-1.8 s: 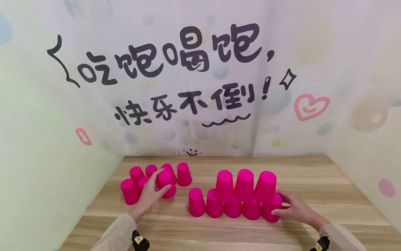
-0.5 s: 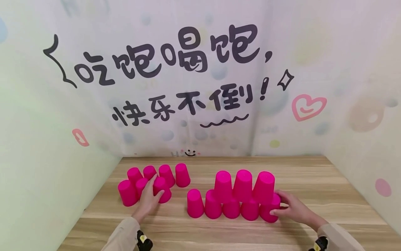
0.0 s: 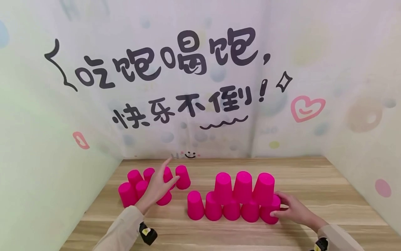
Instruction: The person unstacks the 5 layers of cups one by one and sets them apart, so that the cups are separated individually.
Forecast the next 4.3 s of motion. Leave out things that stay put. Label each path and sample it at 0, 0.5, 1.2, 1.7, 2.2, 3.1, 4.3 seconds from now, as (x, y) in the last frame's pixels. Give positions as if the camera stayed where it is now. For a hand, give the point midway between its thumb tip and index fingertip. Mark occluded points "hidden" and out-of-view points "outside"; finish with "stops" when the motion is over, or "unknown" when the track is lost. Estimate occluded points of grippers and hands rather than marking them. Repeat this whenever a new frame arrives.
pink plastic cup: (224, 188) (224, 188) (223, 187) (199, 171) (180, 179) (179, 190) (179, 190)
left hand: (175, 167) (221, 169) (224, 179) (198, 163) (178, 170) (177, 182) (237, 171)

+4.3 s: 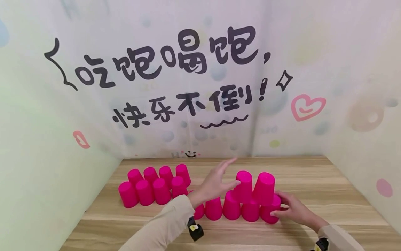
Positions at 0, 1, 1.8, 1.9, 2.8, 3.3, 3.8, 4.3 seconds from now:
pink plastic cup: (243, 186) (243, 184) (170, 165) (159, 168) (116, 205) (121, 214) (123, 210) (127, 211)
left hand: (238, 169) (245, 177) (168, 159) (157, 161) (113, 196) (118, 206) (119, 202) (116, 186)

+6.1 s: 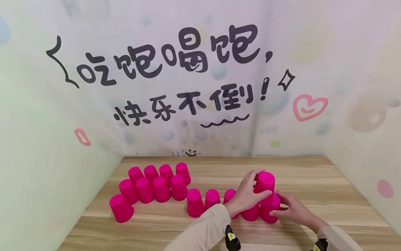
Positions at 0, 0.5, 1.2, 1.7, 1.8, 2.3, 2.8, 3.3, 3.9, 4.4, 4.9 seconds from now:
pink plastic cup: (264, 187) (248, 179) (174, 174) (138, 190) (135, 193) (137, 206) stops
pink plastic cup: (195, 203) (195, 203) (195, 203) (195, 203) (195, 203) (195, 203) (195, 203) (195, 203) (195, 203) (194, 204) (178, 202)
left hand: (267, 179) (250, 172) (175, 167) (137, 183) (135, 186) (137, 198) (137, 199) (141, 184) (185, 180) (197, 194) (181, 192)

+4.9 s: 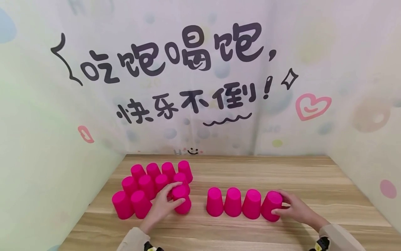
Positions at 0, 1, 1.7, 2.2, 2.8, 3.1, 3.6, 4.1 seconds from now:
pink plastic cup: (182, 199) (159, 205) stops
pink plastic cup: (215, 202) (215, 202) (215, 202) (214, 202) (205, 199) (187, 197) (180, 200) (178, 201)
left hand: (183, 190) (159, 194) (185, 175) (214, 190) (204, 190) (187, 188) (179, 192) (177, 192)

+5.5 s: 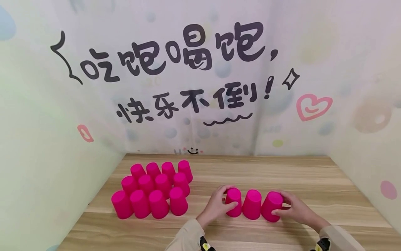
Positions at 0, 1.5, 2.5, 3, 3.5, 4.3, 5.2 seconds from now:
pink plastic cup: (233, 202) (202, 173) (201, 173) (200, 170) stops
pink plastic cup: (252, 204) (252, 204) (252, 204) (252, 204) (253, 205) (238, 196) (200, 186)
left hand: (235, 194) (201, 166) (200, 159) (237, 165) (257, 194) (241, 189) (199, 180)

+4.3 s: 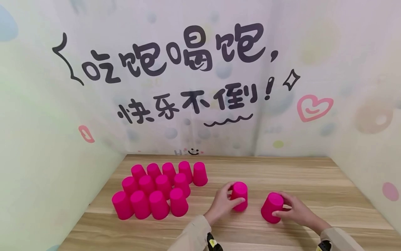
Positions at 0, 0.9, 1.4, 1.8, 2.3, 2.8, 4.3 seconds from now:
pink plastic cup: (239, 197) (200, 186) stops
pink plastic cup: (272, 208) (272, 208) (272, 208) (272, 208) (272, 208) (272, 207) (200, 204)
left hand: (241, 190) (199, 181) (197, 180) (199, 176) stops
right hand: (271, 204) (272, 204) (272, 204) (272, 203) (272, 203) (271, 203) (197, 201)

